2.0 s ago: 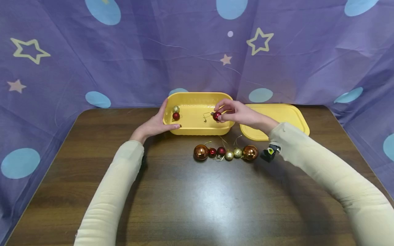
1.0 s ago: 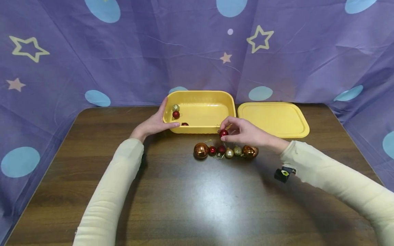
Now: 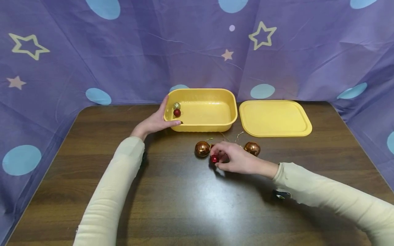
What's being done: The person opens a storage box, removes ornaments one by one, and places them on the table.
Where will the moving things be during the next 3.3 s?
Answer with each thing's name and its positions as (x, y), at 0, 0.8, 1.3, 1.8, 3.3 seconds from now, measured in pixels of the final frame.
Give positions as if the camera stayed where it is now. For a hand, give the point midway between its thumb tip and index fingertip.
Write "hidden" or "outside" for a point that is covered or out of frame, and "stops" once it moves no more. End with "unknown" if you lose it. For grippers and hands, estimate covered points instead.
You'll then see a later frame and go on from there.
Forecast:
right hand: (210, 160) (207, 162) (207, 163) (207, 163) (185, 114)

